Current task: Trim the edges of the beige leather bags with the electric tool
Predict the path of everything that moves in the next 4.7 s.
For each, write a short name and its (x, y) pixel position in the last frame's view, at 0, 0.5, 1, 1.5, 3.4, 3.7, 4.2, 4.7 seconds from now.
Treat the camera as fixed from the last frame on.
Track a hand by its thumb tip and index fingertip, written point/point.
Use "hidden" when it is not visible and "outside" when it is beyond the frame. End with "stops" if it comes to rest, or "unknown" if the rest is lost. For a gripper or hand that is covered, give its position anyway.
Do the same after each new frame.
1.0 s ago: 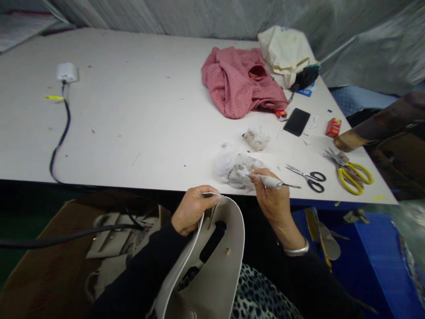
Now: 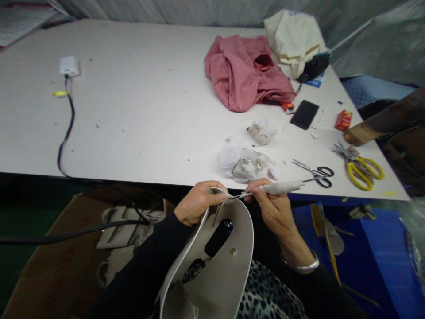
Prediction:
beige leather handbag: (211, 260) (212, 261) (211, 270) outside hidden hidden outside outside
white pen-shaped electric trimming tool: (276, 188) (265, 180) (284, 218) (242, 259) outside outside (238, 287) (241, 268)
left hand: (233, 198)/(226, 196) (233, 196)/(227, 196) (231, 200)/(225, 200) (225, 232)/(226, 234) unknown
right hand: (253, 187)/(248, 193) (245, 183)/(240, 189) (259, 201)/(250, 191) (222, 248)/(223, 239) (316, 309)/(309, 287) outside/(245, 299) (215, 263)/(221, 261) (217, 250)/(217, 246)

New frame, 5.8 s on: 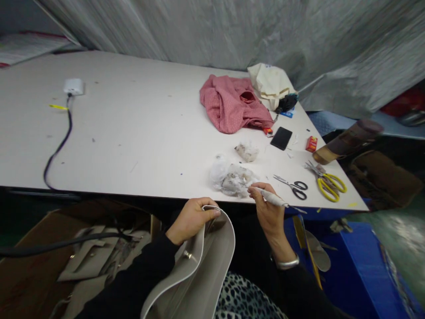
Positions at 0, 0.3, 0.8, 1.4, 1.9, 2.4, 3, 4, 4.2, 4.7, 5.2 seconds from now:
beige leather handbag: (196, 270) (197, 269) (197, 274) (199, 282) (201, 285) (201, 274) (196, 274) (196, 284) (196, 286) (196, 288) (198, 301)
white pen-shaped electric trimming tool: (274, 198) (268, 196) (259, 187) (271, 212) (262, 202) (281, 195) (263, 187) (262, 205) (258, 204) (252, 257) (276, 234)
left hand: (220, 212)/(219, 214) (222, 214)/(222, 215) (224, 216)/(224, 217) (229, 219)/(228, 219) (232, 226)/(231, 226) (227, 219)/(224, 222) (219, 213)/(217, 214) (224, 218)/(221, 218) (224, 219)/(221, 219) (224, 219)/(220, 221) (222, 223)/(221, 225)
right hand: (252, 188)/(252, 188) (247, 186)/(247, 187) (243, 180)/(243, 183) (248, 206)/(244, 210) (244, 204)/(242, 214) (262, 187)/(254, 194) (244, 182)/(244, 185) (241, 203)/(238, 211) (238, 204)/(234, 212) (225, 238)/(225, 237) (255, 217)/(246, 210)

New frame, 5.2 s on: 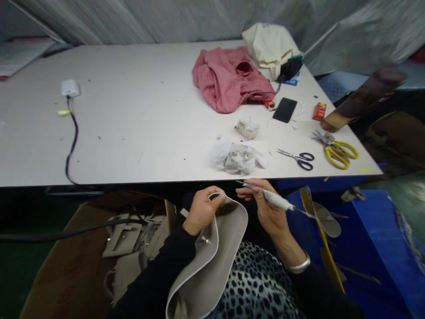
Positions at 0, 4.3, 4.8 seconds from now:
beige leather handbag: hidden (112, 287) (182, 236)
white pen-shaped electric trimming tool: (276, 200) hidden (197, 234)
left hand: (226, 197)/(225, 200) (122, 267)/(125, 290) (217, 242)/(216, 246)

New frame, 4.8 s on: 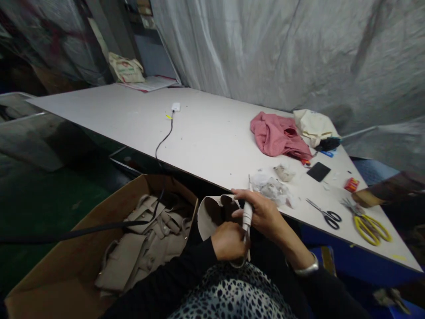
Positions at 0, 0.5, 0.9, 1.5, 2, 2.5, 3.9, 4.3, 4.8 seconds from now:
beige leather handbag: (219, 223) (223, 226) (226, 227) (242, 235) (248, 234) (218, 221) (250, 228) (249, 231) (253, 235)
white pen-shaped electric trimming tool: (247, 216) (229, 201) (230, 203) (254, 214) (270, 206) (364, 216) (296, 198) (300, 200) (296, 198)
left hand: (246, 240)/(242, 246) (251, 239)/(247, 242) (249, 243)/(246, 250) (235, 210)/(244, 177) (248, 187)/(252, 188) (216, 158)/(213, 164) (268, 203)/(265, 206) (267, 206)/(267, 208) (272, 210)/(270, 212)
right hand: (235, 212)/(234, 200) (228, 205)/(224, 195) (230, 200)/(225, 198) (243, 200)/(244, 201) (256, 186)/(261, 190) (351, 193)/(317, 179) (283, 188)/(281, 191) (290, 195)/(283, 200) (283, 195)/(278, 204)

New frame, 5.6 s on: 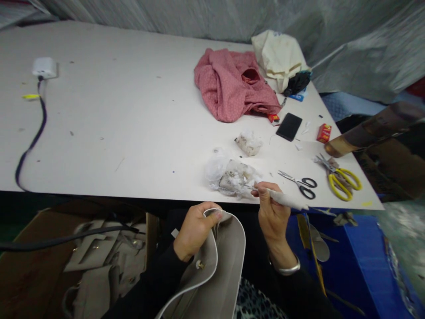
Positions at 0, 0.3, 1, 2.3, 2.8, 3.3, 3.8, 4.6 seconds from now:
beige leather handbag: (211, 270) (204, 271) (204, 281) (205, 301) outside (181, 279) (147, 277) (158, 283)
white pen-shaped electric trimming tool: (284, 199) (262, 202) (267, 202) (276, 247) (269, 261) outside (243, 291) (212, 259)
left hand: (225, 213)/(223, 217) (221, 211)/(218, 214) (226, 216)/(222, 218) (225, 227)/(224, 228) (230, 242)/(228, 242) (155, 205)/(152, 209) (84, 285)/(85, 282) (107, 314)/(102, 311)
right hand: (263, 187)/(256, 188) (242, 189)/(241, 189) (245, 200)/(240, 209) (258, 222)/(251, 215) (253, 240)/(252, 238) (252, 317)/(256, 306) (224, 279)/(225, 254) (203, 255)/(205, 247)

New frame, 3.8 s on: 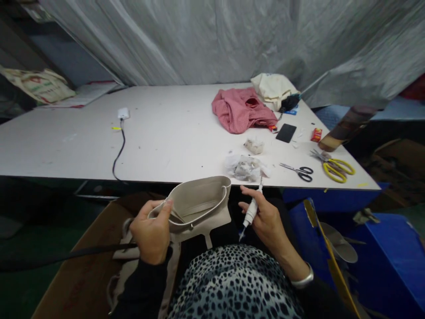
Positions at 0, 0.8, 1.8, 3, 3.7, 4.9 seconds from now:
beige leather handbag: (196, 208) (201, 213) (200, 248) (223, 214) (227, 218) (225, 209)
white pen-shaped electric trimming tool: (252, 211) (233, 204) (248, 212) (267, 172) (271, 172) (280, 170)
left hand: (170, 201)/(168, 204) (177, 224)/(174, 224) (228, 214)/(235, 201) (241, 182)/(236, 186) (243, 186)/(240, 188) (237, 177)/(233, 181)
right hand: (240, 205)/(240, 192) (227, 202)/(228, 197) (230, 204)/(240, 204) (252, 166)/(253, 167) (258, 170)/(254, 177) (265, 163)/(261, 167)

